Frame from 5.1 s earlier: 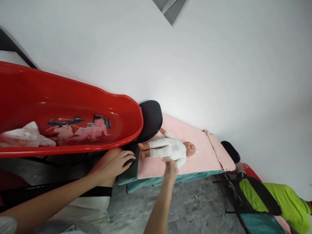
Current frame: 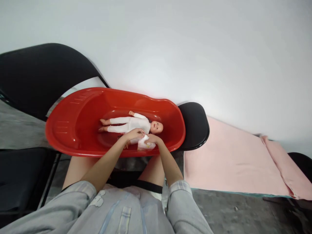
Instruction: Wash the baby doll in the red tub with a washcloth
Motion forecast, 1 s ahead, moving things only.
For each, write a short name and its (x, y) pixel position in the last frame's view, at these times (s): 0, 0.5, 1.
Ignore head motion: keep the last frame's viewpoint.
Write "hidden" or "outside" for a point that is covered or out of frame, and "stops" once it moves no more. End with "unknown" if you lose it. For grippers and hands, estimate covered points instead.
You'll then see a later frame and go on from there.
white washcloth: (146, 144) (157, 137) (165, 131)

